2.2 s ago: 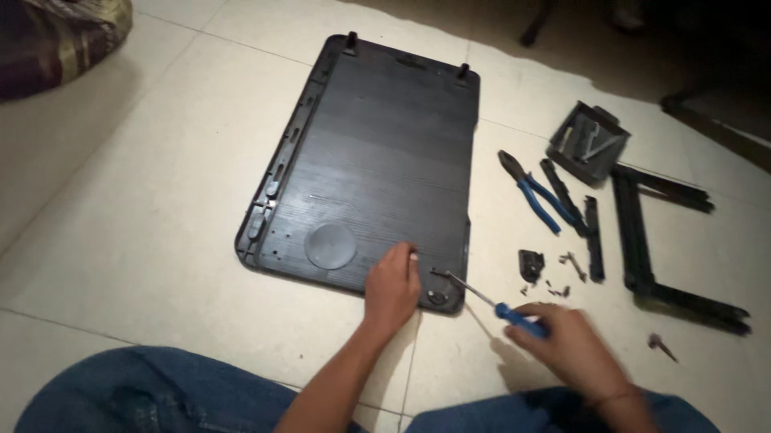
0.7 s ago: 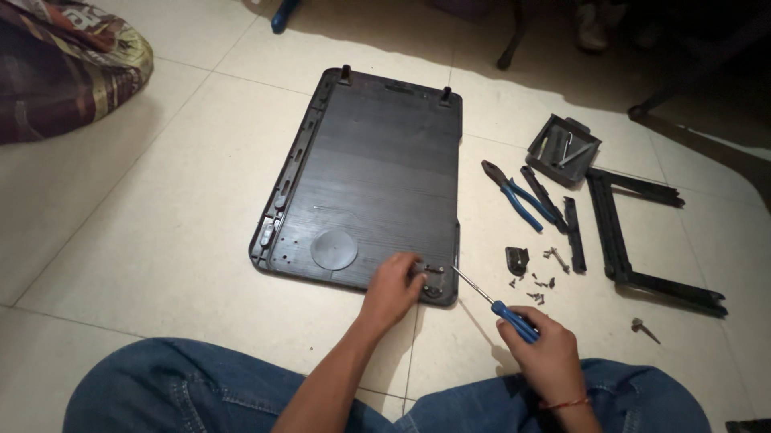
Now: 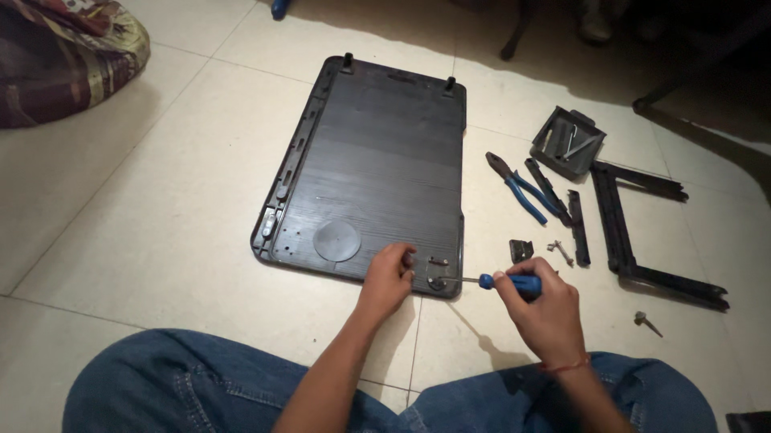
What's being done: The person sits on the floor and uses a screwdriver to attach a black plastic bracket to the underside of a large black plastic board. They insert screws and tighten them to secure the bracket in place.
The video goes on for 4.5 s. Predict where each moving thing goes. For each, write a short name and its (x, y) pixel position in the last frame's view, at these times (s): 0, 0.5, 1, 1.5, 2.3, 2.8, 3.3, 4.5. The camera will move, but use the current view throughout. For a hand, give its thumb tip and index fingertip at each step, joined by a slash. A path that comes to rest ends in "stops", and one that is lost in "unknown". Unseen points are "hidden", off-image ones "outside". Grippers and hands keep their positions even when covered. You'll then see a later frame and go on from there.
blue-handled screwdriver: (485, 281) (467, 271) (473, 258) (483, 271) (467, 268) hidden hidden (501, 268)
left hand: (409, 273)/(413, 251) (408, 274)/(412, 251) (408, 275)/(411, 252) (408, 273)/(411, 252) (413, 271)/(414, 254) (488, 273)/(485, 270) (481, 276)/(477, 275) (491, 298)/(489, 267)
right hand: (495, 276)/(509, 277) (473, 263)/(484, 266) (480, 245)/(492, 249) (492, 260)/(504, 262) (469, 259)/(484, 272) (475, 256)/(489, 262) (482, 198)/(474, 239) (491, 250)/(500, 261)

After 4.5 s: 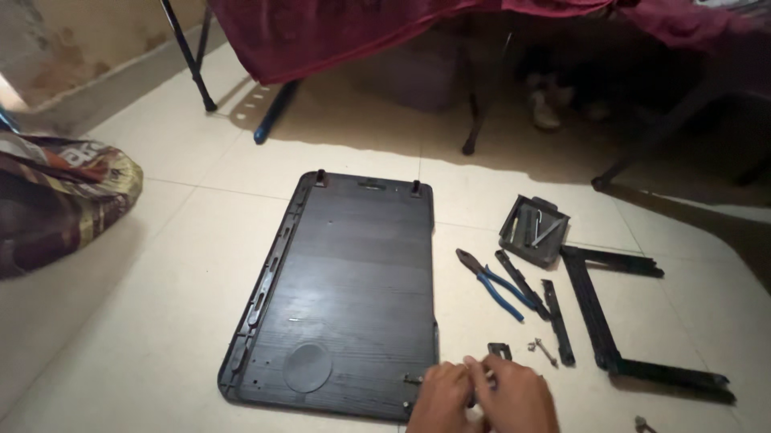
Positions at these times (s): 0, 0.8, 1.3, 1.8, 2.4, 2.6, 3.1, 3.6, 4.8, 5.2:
large black plastic board: (342, 289) (321, 293) (308, 262) (308, 262) (308, 262) (308, 262) (308, 262) (308, 262) (304, 296) (297, 287)
blue-handled screwdriver: (488, 380) (543, 322) (527, 322) (519, 343) (602, 324) (618, 322) (622, 330) (547, 305) hidden (405, 341)
small black plastic bracket: (416, 188) (427, 201) (412, 221) (415, 198) (464, 248) (493, 273) (512, 326) (502, 321) stops
left hand: (484, 416)/(477, 377) (346, 398)/(329, 372) (415, 253)/(392, 230) (415, 202)/(414, 193) (453, 236)/(451, 226) (494, 283)/(494, 269) (522, 331)/(509, 301) (354, 192)/(340, 175) (418, 264)/(428, 251) (421, 269)/(439, 256)
right hand: (472, 363)/(485, 372) (577, 329)/(556, 341) (564, 327)/(543, 338) (558, 347)/(543, 361) (637, 348)/(609, 351) (655, 346)/(628, 348) (658, 355)/(631, 357) (534, 300)/(521, 309) (492, 302)/(471, 311) (488, 314)/(463, 324)

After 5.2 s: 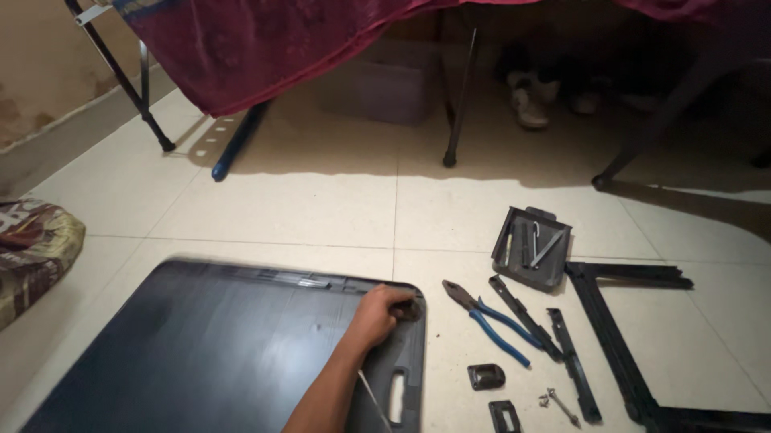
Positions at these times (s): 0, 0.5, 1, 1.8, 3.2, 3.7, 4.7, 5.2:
large black plastic board: (235, 367) (280, 310) (277, 338) stops
blue-handled screwdriver: (379, 411) (471, 382) (479, 414) outside outside outside outside outside
left hand: (393, 313)/(411, 294) (352, 394)/(383, 359) outside/(312, 432) (331, 429)/(315, 398) outside/(293, 425) outside outside outside
right hand: (476, 362)/(451, 375) (484, 387)/(446, 402) (465, 424)/outside outside outside outside outside outside

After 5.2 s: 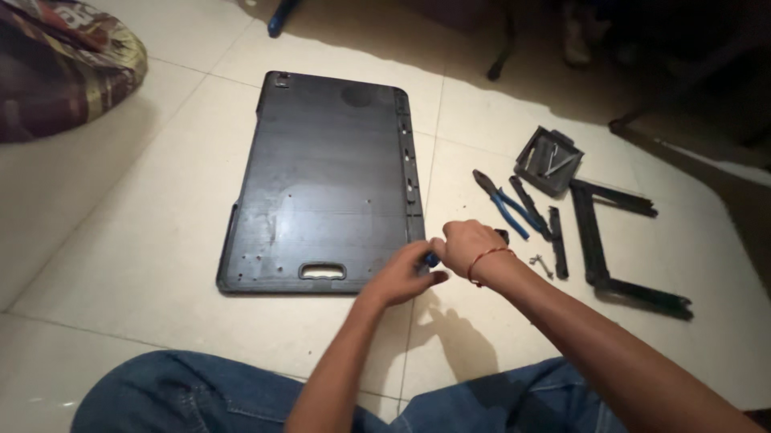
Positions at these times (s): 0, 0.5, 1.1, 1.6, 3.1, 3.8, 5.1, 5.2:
blue-handled screwdriver: (431, 259) (445, 268) (419, 278) hidden (434, 269) (495, 248) (344, 243) (348, 241)
left hand: (439, 276)/(436, 259) (402, 278)/(404, 257) (404, 278)/(406, 255) (428, 285)/(434, 272) (421, 280)/(432, 274) (406, 290)/(408, 254) (346, 244)/(352, 258) (346, 243)/(351, 256)
right hand: (436, 243)/(452, 256) (445, 241)/(461, 274) (428, 271)/(436, 273) (413, 273)/(418, 268) (431, 275)/(450, 275) (495, 258)/(500, 267) (397, 258)/(417, 270) (400, 261)/(420, 271)

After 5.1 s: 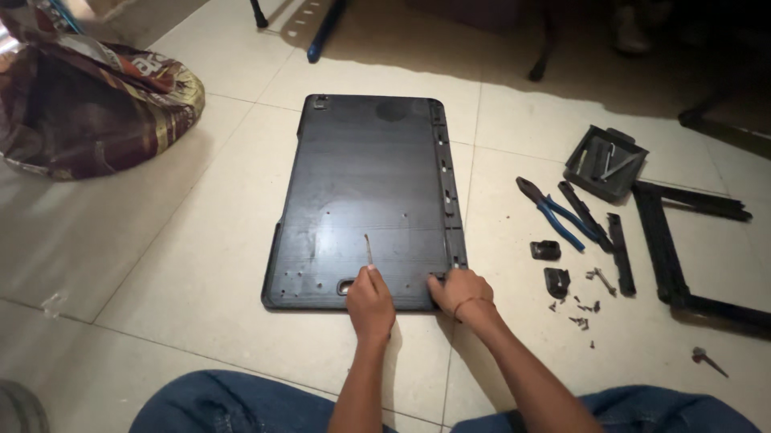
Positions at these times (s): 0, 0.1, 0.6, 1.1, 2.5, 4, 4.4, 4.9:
blue-handled screwdriver: (371, 265) (375, 263) (381, 262) (401, 257) (414, 258) (406, 258) (415, 309) (532, 260)
left hand: (373, 266)/(380, 280) (373, 265)/(379, 278) (376, 265)/(382, 276) (403, 261)/(400, 270) (411, 273)/(407, 265) (399, 270)/(398, 269) (414, 277)/(425, 291) (443, 287)/(414, 269)
right hand: (427, 278)/(450, 290) (430, 281)/(454, 290) (432, 285)/(456, 298) (427, 285)/(452, 291) (432, 258)/(449, 266) (479, 292)/(474, 291) (457, 341)/(455, 319) (517, 292)/(516, 293)

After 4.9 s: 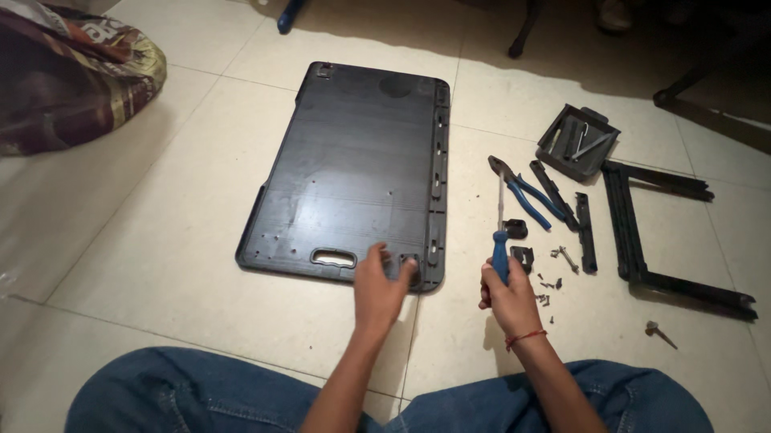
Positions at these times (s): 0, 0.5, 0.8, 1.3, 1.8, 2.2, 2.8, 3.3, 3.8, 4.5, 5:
blue-handled screwdriver: (500, 236) (480, 240) (431, 282) (537, 258) (495, 292) (432, 300) (501, 261) (485, 264) (475, 268) (411, 298) (503, 263)
left hand: (410, 262)/(382, 244) (416, 260)/(386, 227) (425, 273)/(417, 277) (355, 265)/(355, 260) (348, 272)/(351, 265) (349, 273)/(353, 265) (349, 278)/(351, 266) (348, 276)/(350, 264) (353, 287)/(351, 261) (350, 286)/(347, 261) (395, 257)/(397, 242)
right hand: (484, 267)/(483, 269) (469, 269)/(468, 272) (457, 280)/(453, 282) (523, 275)/(515, 273) (465, 302)/(461, 295) (451, 315)/(446, 303) (475, 291)/(466, 283) (464, 294)/(460, 298) (469, 298)/(464, 290) (404, 334)/(400, 327) (459, 274)/(456, 276)

